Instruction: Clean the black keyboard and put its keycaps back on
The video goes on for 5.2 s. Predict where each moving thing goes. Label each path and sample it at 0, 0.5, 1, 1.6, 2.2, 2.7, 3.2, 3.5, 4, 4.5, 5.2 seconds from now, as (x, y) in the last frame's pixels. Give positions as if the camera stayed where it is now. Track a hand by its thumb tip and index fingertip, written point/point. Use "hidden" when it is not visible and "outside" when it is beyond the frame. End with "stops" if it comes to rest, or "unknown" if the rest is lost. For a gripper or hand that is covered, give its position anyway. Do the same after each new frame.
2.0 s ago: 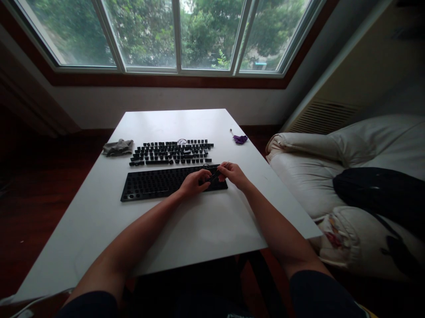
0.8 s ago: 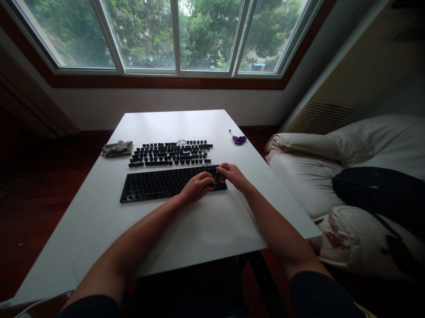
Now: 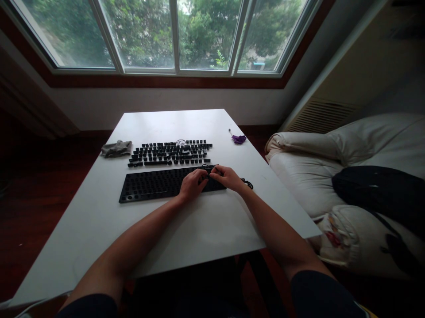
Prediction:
wire keycap puller with black handle: (215, 171) (215, 172) (214, 172) (215, 173) (225, 160) (220, 159) (219, 159) (220, 158) (228, 158) (227, 168) (231, 162)
small black keycap: hidden (209, 176) (208, 176) (207, 175) (216, 159) stops
right hand: (211, 175)/(213, 177) (209, 176)/(212, 177) (210, 177)/(211, 177) (210, 178)/(208, 174) (218, 161)/(218, 159) (215, 160)/(215, 156) (215, 161)/(214, 157) (215, 161)/(214, 156) (232, 149)/(222, 157) (225, 167)/(224, 168) (223, 162)/(227, 169)

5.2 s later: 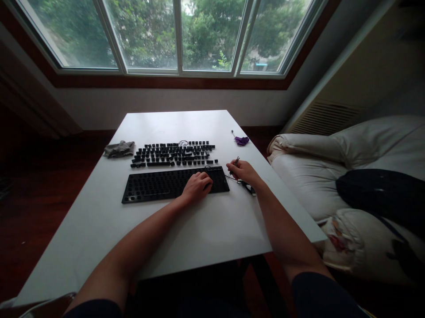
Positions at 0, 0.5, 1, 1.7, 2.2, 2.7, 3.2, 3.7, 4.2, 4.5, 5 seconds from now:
left hand: (211, 185)/(212, 185) (210, 185)/(212, 185) (211, 185)/(212, 185) (211, 185)/(212, 185) (215, 192)/(218, 184) (216, 194)/(218, 179) unknown
right hand: (226, 165)/(230, 171) (221, 174)/(225, 177) (223, 174)/(228, 179) (226, 178)/(227, 179) (227, 178)/(225, 178) (225, 173)/(224, 176) (227, 170)/(224, 172) (224, 170)/(225, 172) (228, 166)/(228, 168) (225, 164)/(225, 169) (227, 166)/(225, 160)

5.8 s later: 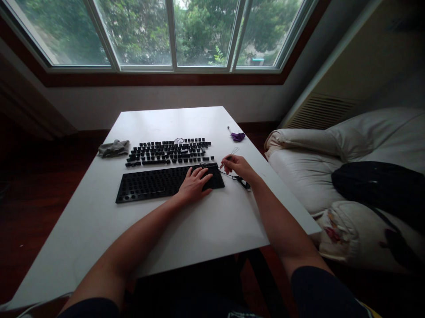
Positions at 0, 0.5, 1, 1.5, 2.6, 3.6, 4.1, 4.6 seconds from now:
wire keycap puller with black handle: (226, 162) (225, 167) (225, 170) (227, 172) (228, 170) (226, 167) stops
right hand: (223, 161)/(223, 163) (220, 170)/(221, 172) (223, 174)/(220, 174) (227, 176)/(221, 176) (227, 171)/(224, 175) (219, 171)/(220, 171) (222, 169)/(221, 167) (223, 169)/(220, 169)

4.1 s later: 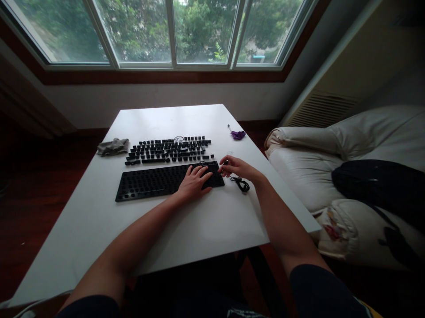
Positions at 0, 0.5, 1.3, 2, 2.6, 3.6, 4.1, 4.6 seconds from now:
wire keycap puller with black handle: (225, 164) (224, 166) (222, 170) (225, 171) (226, 172) (227, 171) (235, 164) (221, 165)
long black keycap: hidden hidden hidden (221, 179) (221, 179) (221, 177) (224, 173) (210, 172)
right hand: (222, 167)/(221, 165) (223, 167)/(220, 167) (218, 174)/(216, 175) (222, 178)/(219, 177) (225, 178)/(221, 177) (223, 177)/(221, 177) (227, 170)/(225, 170) (216, 171)/(214, 168)

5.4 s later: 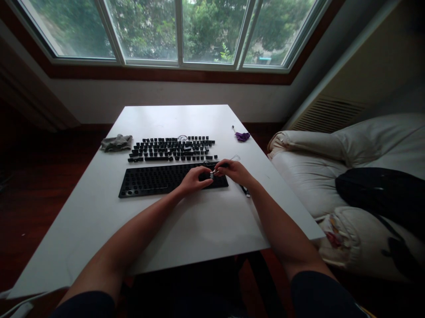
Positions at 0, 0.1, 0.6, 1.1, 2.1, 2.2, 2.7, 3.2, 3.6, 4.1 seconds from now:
wire keycap puller with black handle: (224, 165) (225, 165) (234, 157) (222, 167) (232, 157) (232, 155) (225, 153) (224, 153) (223, 153) (231, 150)
long black keycap: (212, 175) (212, 175) (208, 174) (210, 169) (222, 156) (223, 154) (218, 153) stops
left hand: (212, 181)/(212, 174) (211, 180)/(212, 174) (209, 179)/(212, 170) (210, 176)/(210, 166) (209, 178)/(209, 170) (209, 178)/(209, 170) (210, 186)/(213, 184) stops
right hand: (218, 170)/(216, 168) (218, 169)/(217, 167) (227, 158)/(225, 162) (214, 173)/(212, 166) (225, 161)/(224, 155) (225, 159)/(226, 153) (221, 158)/(220, 152) (221, 158)/(220, 152) (220, 158)/(218, 152) (227, 153)/(227, 149)

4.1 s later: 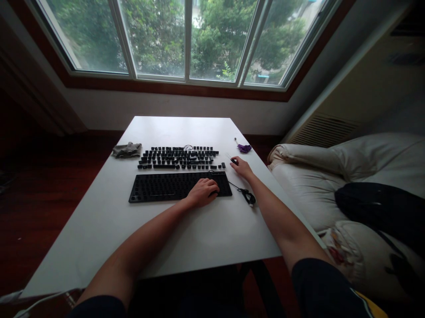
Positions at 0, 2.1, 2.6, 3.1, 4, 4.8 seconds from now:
gray cleaning cloth: (127, 150) (141, 161) (184, 180) (183, 188) (192, 185) (185, 195)
left hand: (216, 194)/(219, 193) (131, 154)/(134, 155) (175, 179)/(181, 173) unknown
right hand: (231, 164)/(231, 160) (233, 160)/(230, 161) (189, 190)/(188, 180) (192, 189)/(192, 176) (207, 176)/(205, 180) (206, 192)/(202, 187)

